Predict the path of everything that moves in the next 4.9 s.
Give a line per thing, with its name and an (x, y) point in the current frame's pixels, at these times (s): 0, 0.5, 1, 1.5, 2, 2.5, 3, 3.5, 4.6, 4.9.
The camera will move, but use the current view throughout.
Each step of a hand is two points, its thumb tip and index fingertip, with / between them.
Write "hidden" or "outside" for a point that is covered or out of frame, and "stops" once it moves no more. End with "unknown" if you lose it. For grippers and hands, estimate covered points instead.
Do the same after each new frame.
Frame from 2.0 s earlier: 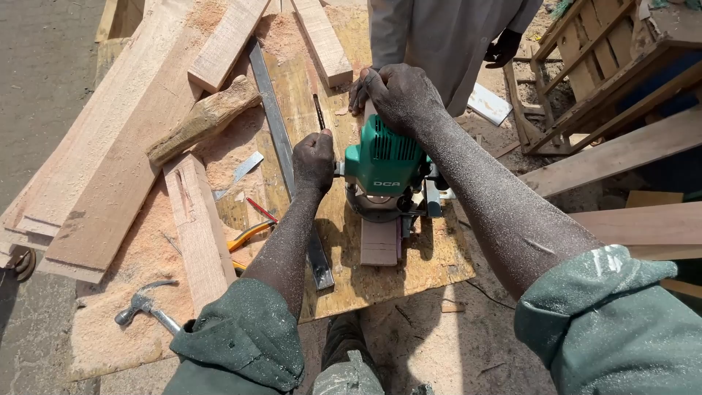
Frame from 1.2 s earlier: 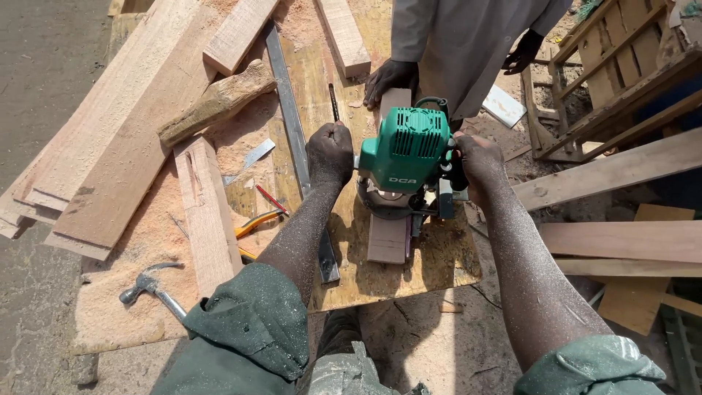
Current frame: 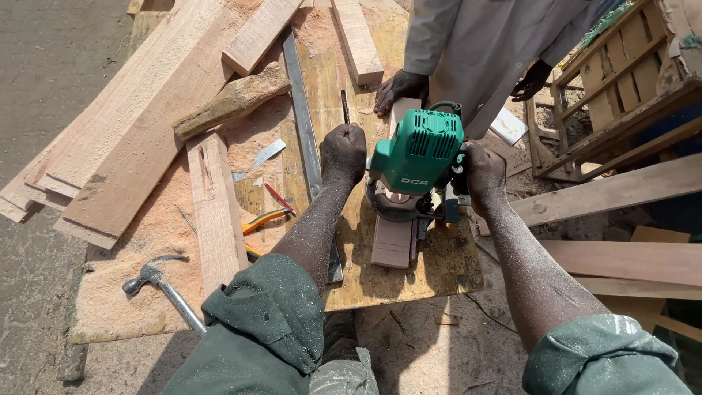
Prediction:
green DCA plunge router: (415, 159) (412, 161) (418, 155) (417, 191) (415, 221) (412, 226) (413, 225) (412, 219) (419, 185) (419, 171)
left hand: (353, 129)/(359, 143) (350, 128)/(353, 146) (353, 125)/(357, 142) (348, 156)/(354, 174) (342, 184)/(347, 203) (340, 190)/(347, 207) (342, 190)/(346, 208) (343, 182)/(346, 201) (349, 152)/(355, 170) (351, 140)/(354, 159)
right hand: (465, 149)/(459, 162) (462, 145)/(459, 164) (468, 141)/(461, 157) (468, 177)/(464, 196) (468, 212)/(464, 229) (464, 218)/(461, 234) (465, 211)/(462, 229) (464, 202)/(462, 221) (465, 170)/(461, 186) (466, 158)/(458, 176)

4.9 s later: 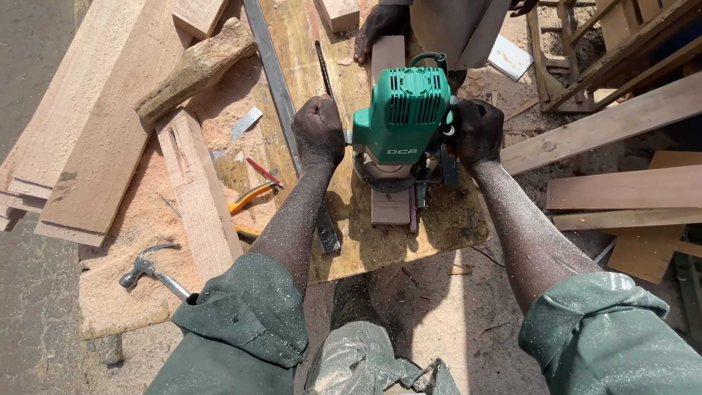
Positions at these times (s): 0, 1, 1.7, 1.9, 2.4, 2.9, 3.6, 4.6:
green DCA plunge router: (403, 123) (404, 160) (402, 136) (402, 122) (404, 164) (405, 162) (404, 120) (406, 151)
left hand: (322, 97)/(330, 118) (321, 129)/(328, 153) (322, 108)/(330, 133) (325, 98)/(331, 120) (323, 133)/(330, 157) (323, 136)/(330, 160) (325, 94)/(331, 117) (324, 125)/(332, 147)
right hand: (454, 100)/(447, 122) (463, 138)/(461, 160) (460, 114)/(457, 134) (459, 104)/(458, 124) (460, 141)/(459, 162) (459, 138)/(458, 158) (456, 99)/(458, 121) (455, 128)/(458, 148)

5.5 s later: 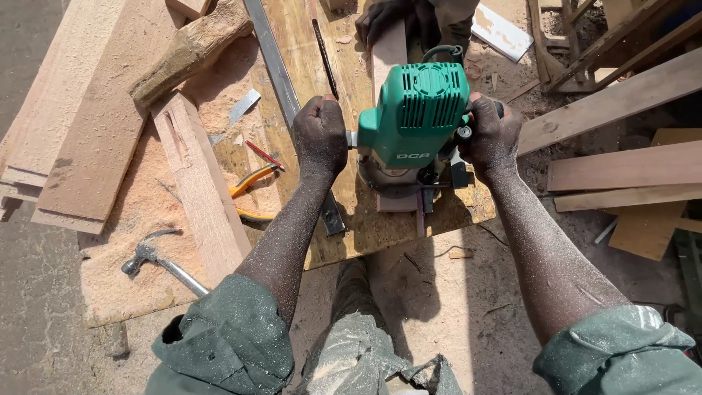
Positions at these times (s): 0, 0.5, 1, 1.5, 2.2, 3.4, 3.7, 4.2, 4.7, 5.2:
green DCA plunge router: (415, 123) (414, 155) (414, 139) (411, 88) (418, 163) (416, 141) (416, 159) (408, 141) (413, 69) (417, 116)
left hand: (325, 96)/(334, 121) (324, 127)/(334, 150) (332, 113)/(339, 136) (329, 66)/(328, 94) (327, 137)/(339, 160) (326, 114)/(335, 139) (324, 130)/(336, 154) (327, 114)/(336, 137) (327, 46)/(325, 76) (324, 87)/(336, 114)
right hand: (465, 99)/(470, 121) (468, 126)/(468, 148) (465, 110)/(467, 131) (468, 62)/(469, 91) (472, 134)/(471, 155) (473, 110)/(473, 134) (474, 127)/(473, 151) (463, 112)/(466, 136) (481, 39)/(470, 75) (476, 85)/(478, 113)

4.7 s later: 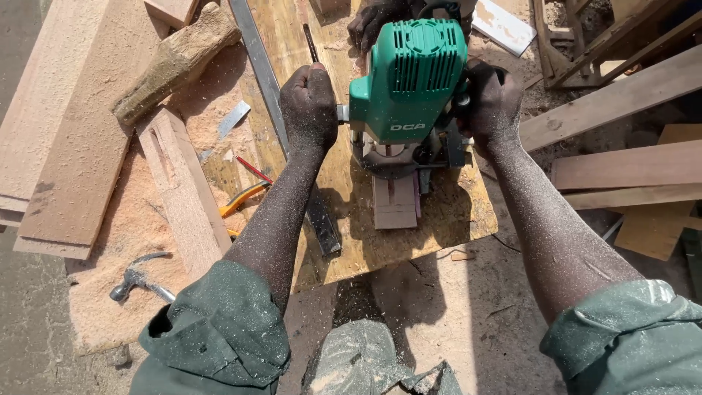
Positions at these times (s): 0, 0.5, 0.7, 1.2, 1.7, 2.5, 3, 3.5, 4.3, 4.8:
green DCA plunge router: (408, 88) (413, 139) (423, 181) (478, 299) (498, 330) (480, 301) (475, 279) (482, 260) (493, 254) (494, 255)
left hand: (314, 64)/(313, 96) (311, 110)/(326, 137) (320, 148)/(335, 176) (376, 260)/(374, 286) (402, 276)/(393, 306) (386, 257)/(376, 287) (383, 239)/(370, 269) (389, 219)/(376, 253) (399, 213)/(386, 247) (400, 214)/(387, 251)
right hand: (483, 56)/(471, 91) (478, 105)/(481, 135) (485, 145)/(487, 172) (546, 261)/(559, 290) (572, 302)/(563, 328) (547, 274)/(531, 294) (551, 250)/(539, 246) (563, 230)/(542, 222) (556, 220)/(537, 210) (557, 221)/(540, 210)

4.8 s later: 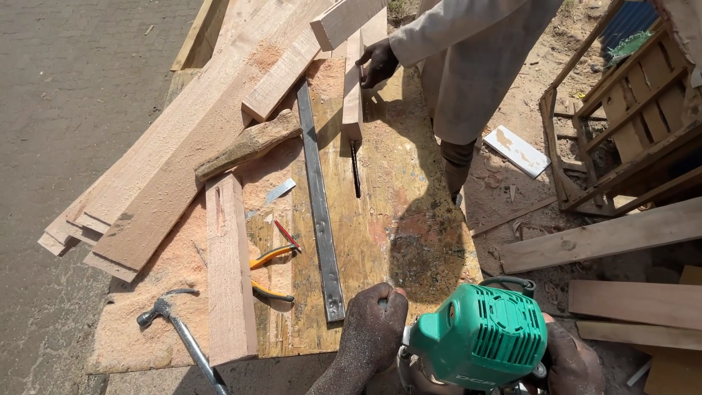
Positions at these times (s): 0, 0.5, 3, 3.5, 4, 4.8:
green DCA plunge router: (478, 340) (476, 339) hidden hidden (528, 239) (410, 161)
short pale wooden plank with pencil marks: (349, 18) (349, 18) (357, 215) (402, 237) (390, 226) (390, 226)
left hand: (401, 287)/(385, 317) (400, 289)/(384, 315) (357, 106)/(341, 109) (429, 153)/(423, 158) (437, 220)/(435, 250) (353, 135)/(355, 153)
right hand: (536, 319)/(524, 309) (520, 315)/(530, 295) unknown

